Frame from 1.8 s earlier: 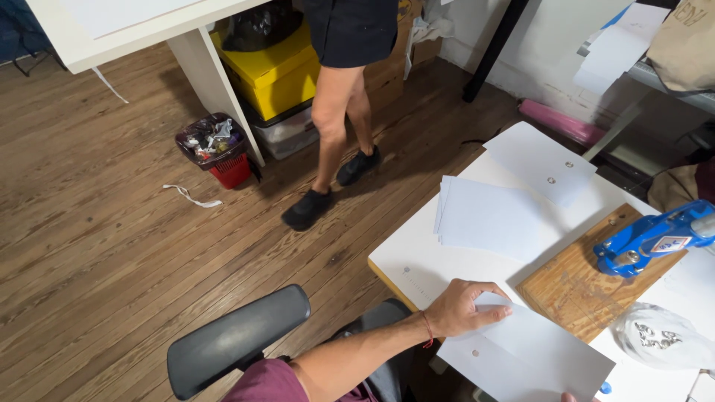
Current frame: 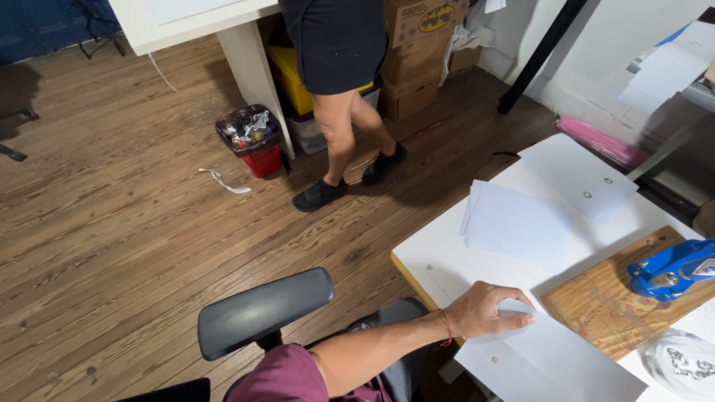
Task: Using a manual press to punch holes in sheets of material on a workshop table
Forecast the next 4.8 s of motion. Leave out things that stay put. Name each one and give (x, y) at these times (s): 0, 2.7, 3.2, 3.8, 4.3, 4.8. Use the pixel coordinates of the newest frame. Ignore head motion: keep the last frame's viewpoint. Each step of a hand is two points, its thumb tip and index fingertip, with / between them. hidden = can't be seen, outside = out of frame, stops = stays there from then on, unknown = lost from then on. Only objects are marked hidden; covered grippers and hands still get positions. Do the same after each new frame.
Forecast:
left hand: (531, 321)/(531, 312) (533, 320)/(527, 313) (532, 319)/(526, 313) (534, 321)/(529, 316) (534, 320)/(531, 316) (521, 303)/(522, 303)

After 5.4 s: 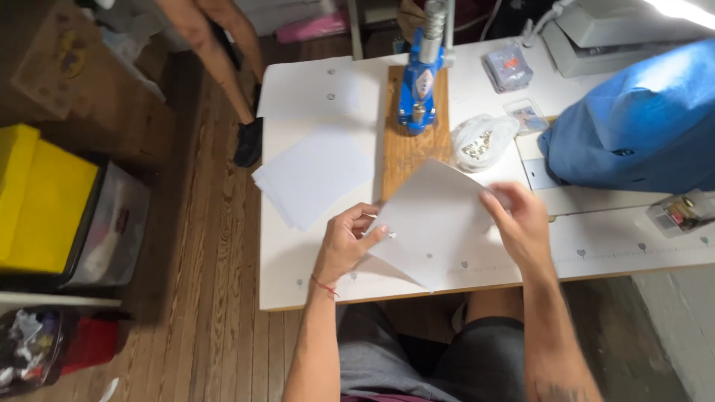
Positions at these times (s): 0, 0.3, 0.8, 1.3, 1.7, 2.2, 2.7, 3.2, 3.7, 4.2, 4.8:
white sheet with two punched holes: (433, 223) (410, 180) (401, 179) (405, 189) (402, 195) (402, 193) (402, 193) (402, 194) (409, 175) (410, 158) (360, 190)
small metal eyelet: hidden hidden hidden hidden (481, 151) (491, 188) (498, 192) (497, 195) (506, 176) hidden hidden
small metal washer rings: hidden hidden hidden hidden (481, 144) (488, 184) stops
left hand: (391, 230)/(387, 217) (378, 200)/(377, 210) (364, 188)/(367, 205) (392, 244)/(382, 208) (366, 251)/(383, 218) (368, 251)/(383, 218) (370, 248)/(382, 218) (364, 249)/(382, 220) (384, 189)/(375, 192) (389, 183)/(395, 182) (363, 223)/(377, 206)
right hand: (482, 193)/(486, 188) (478, 122)/(480, 104) (520, 176)/(513, 173) (472, 144)/(481, 152) (481, 155)/(489, 151) (487, 201)/(495, 190) (500, 204)/(494, 180) (500, 199)/(499, 193) (498, 184)/(511, 175) (395, 191)/(395, 187) (381, 208)/(376, 178)

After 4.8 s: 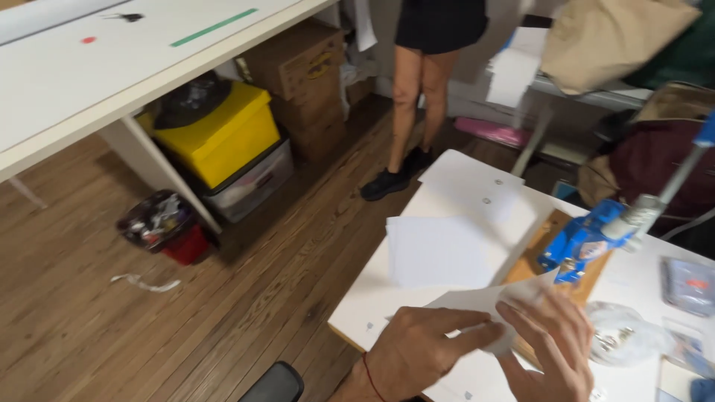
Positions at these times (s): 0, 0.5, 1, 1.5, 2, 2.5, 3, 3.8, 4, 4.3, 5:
white sheet with two punched holes: (486, 304) (442, 284) (371, 178) (420, 133) (382, 138) (456, 235) (512, 367) (536, 353) (535, 331) (524, 359) (522, 292)
small metal eyelet: hidden hidden hidden hidden hidden hidden hidden (535, 365) (529, 360) (542, 321) (558, 269)
left hand: (472, 332)/(497, 328) (298, 131)/(281, 90) (140, 214)/(67, 184) (75, 262)/outside (223, 234)/(190, 188) (451, 244)/(445, 226) (501, 356)/(508, 347) (536, 370)/(536, 371) (546, 382)/(534, 368) (541, 378)/(567, 322) (559, 268)/(565, 244)
right hand: (491, 329)/(506, 303) (520, 331)/(490, 290) (365, 149)/(354, 79) (400, 111)/(382, 52) (386, 120)/(381, 109) unknown

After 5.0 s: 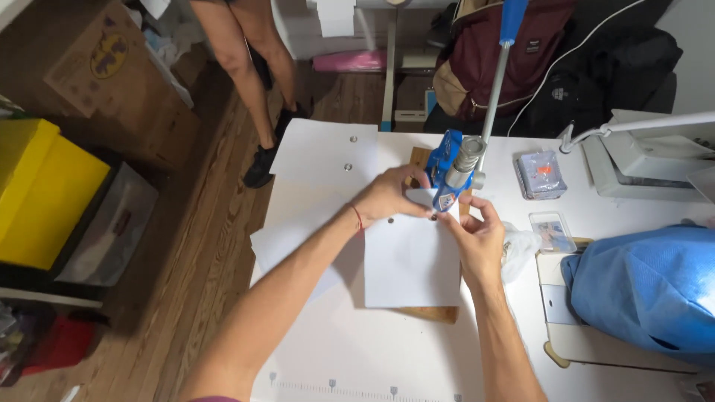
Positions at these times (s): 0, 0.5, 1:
left hand: (434, 218)/(431, 189) (433, 211)/(433, 180) (442, 219)/(431, 217)
right hand: (441, 216)/(460, 202) (447, 207)/(465, 193) (459, 218)/(466, 210)

